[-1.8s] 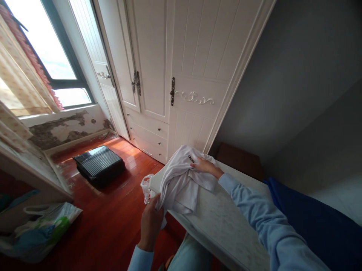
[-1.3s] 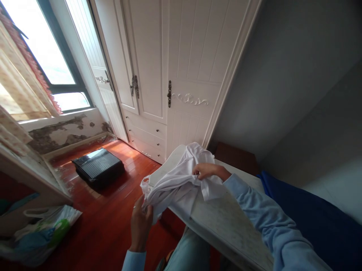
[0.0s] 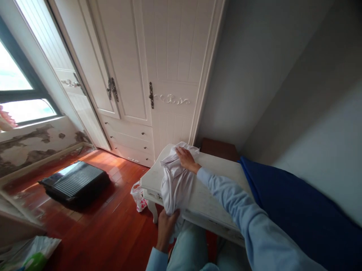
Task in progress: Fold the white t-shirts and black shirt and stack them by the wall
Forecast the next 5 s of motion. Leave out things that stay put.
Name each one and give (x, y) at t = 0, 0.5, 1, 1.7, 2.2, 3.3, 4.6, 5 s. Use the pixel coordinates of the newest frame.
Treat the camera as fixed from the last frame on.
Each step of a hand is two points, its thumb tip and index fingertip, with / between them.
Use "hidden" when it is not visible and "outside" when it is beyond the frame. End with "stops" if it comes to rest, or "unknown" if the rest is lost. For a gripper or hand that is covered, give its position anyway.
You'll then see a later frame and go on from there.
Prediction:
white t-shirt: (177, 181) (169, 165) (168, 172) (172, 174) stops
dark blue work shirt: (294, 207) (294, 207) (294, 207) (294, 207) outside hidden (169, 174) (165, 182)
right hand: (184, 159)/(177, 151) (177, 129)/(176, 128) (196, 153)/(192, 151) (326, 207)/(329, 207) (325, 188)/(320, 190) unknown

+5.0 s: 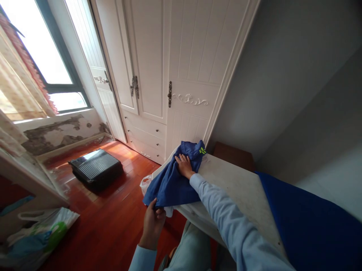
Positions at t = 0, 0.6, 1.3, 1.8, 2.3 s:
dark blue work shirt: (174, 181) (181, 173) stops
bright blue work shirt with reflective stripe: (311, 222) (311, 222) outside outside hidden
left hand: (157, 199)/(155, 203) (192, 214)/(187, 226) (220, 234)/(217, 235) (242, 235)/(241, 234) unknown
right hand: (178, 162)/(176, 156) (211, 200)/(205, 188) unknown

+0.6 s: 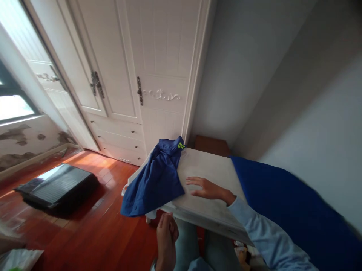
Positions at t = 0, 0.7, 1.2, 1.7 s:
bright blue work shirt with reflective stripe: (288, 207) (279, 204) (271, 201) hidden
left hand: (172, 211)/(169, 224) (203, 222)/(200, 223) (218, 217)/(219, 216) unknown

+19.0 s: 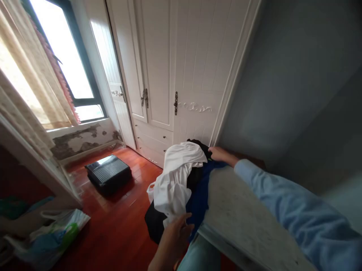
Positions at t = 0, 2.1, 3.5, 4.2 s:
white t-shirt: (175, 177) (229, 168) (264, 230) (267, 238)
left hand: (190, 224)/(192, 215) (246, 112)/(236, 119) unknown
right hand: (212, 156)/(207, 153) (299, 252)/outside (304, 233)/(293, 223) (357, 256)/(337, 233)

